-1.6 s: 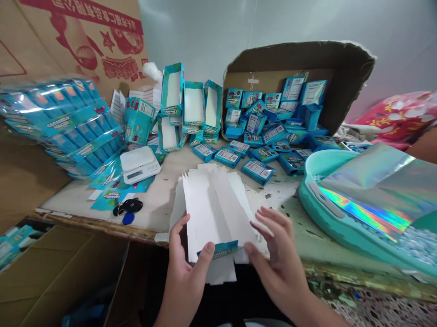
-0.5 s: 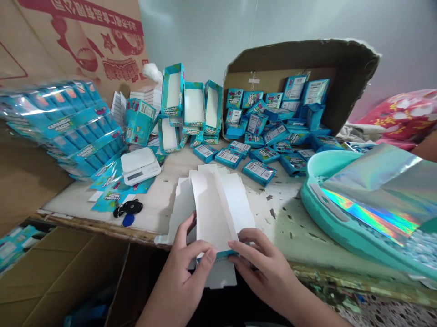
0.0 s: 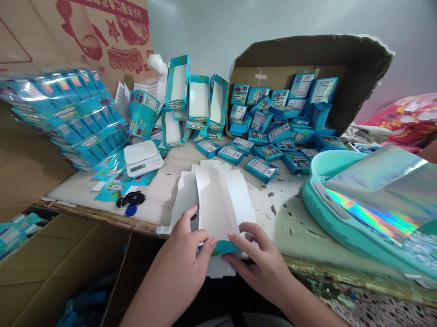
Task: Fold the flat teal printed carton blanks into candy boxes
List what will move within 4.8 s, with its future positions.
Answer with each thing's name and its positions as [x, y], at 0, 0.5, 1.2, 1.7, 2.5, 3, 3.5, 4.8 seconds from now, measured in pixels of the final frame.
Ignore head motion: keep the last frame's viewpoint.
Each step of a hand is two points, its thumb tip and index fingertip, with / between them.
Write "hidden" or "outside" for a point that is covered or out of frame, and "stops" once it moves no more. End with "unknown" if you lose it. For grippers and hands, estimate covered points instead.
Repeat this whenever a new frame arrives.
teal printed candy carton: [217, 207] [216, 207] [196, 193] [245, 216] [236, 226] [230, 221] [239, 202] [250, 207]
left hand: [213, 234]/[213, 250] [213, 233]/[194, 199] [202, 229]/[195, 205] [229, 245]/[217, 209] [222, 228]/[228, 217] [168, 208]/[191, 204] [212, 222]/[214, 234] [237, 233]/[232, 231]
right hand: [233, 252]/[228, 235] [235, 247]/[223, 238] [233, 251]/[220, 257] [218, 309]/[197, 288] [223, 321]/[207, 299] [237, 254]/[231, 255] [229, 228]/[238, 241] [247, 229]/[253, 233]

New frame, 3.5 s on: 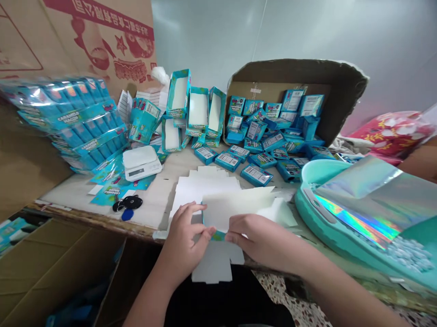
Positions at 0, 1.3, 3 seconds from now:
teal printed candy carton: [236, 207] [246, 212] [204, 205]
left hand: [210, 226]/[212, 238] [234, 238]/[229, 236] [208, 259]/[212, 230]
right hand: [226, 232]/[235, 246] [244, 234]/[249, 239] [240, 218]/[232, 209]

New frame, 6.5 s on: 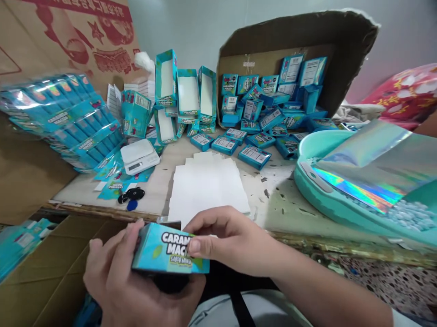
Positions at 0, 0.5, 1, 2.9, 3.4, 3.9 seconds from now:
teal printed candy carton: [171, 250] [174, 284] [181, 264] [199, 68] [202, 65] [202, 65]
teal printed candy carton: [207, 188] [207, 188] [207, 188] [207, 188] [195, 176] [220, 189]
right hand: [181, 257]/[180, 249] [186, 298]/[182, 280] [223, 325]/[208, 308] [199, 96]/[201, 91] [217, 151]/[214, 147] [232, 182]/[228, 180]

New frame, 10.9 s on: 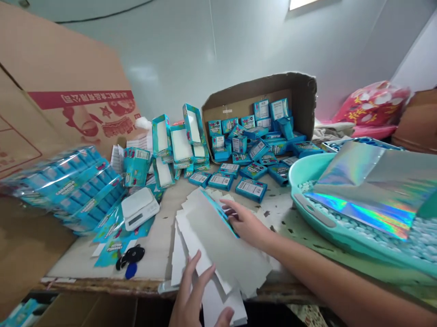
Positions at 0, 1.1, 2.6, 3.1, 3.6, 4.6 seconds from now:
teal printed candy carton: [222, 241] [216, 235] [189, 239] [215, 271] [211, 264] [188, 299]
left hand: [218, 303]/[214, 270] [198, 236]/[200, 228] unknown
right hand: [231, 218]/[219, 202] [237, 250]/[214, 208] [218, 288]/[201, 214] unknown

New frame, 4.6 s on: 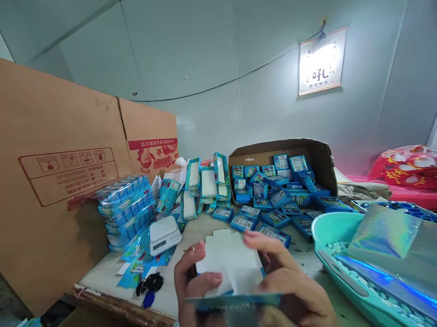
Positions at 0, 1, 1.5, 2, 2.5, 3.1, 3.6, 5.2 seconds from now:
teal printed candy carton: [231, 282] [231, 277] [237, 271] [233, 268] [237, 278] [237, 258] [236, 256] [247, 307]
left hand: [215, 294]/[213, 275] [222, 297]/[213, 253] [233, 293]/[231, 267] [214, 275]/[205, 259] [221, 290]/[209, 262] [240, 294]/[223, 261] [237, 295]/[224, 262] unknown
right hand: [257, 308]/[256, 292] [251, 300]/[232, 280] outside/[240, 295] [243, 304]/[240, 309] outside [254, 301]/[238, 285] [257, 306]/[237, 287] outside

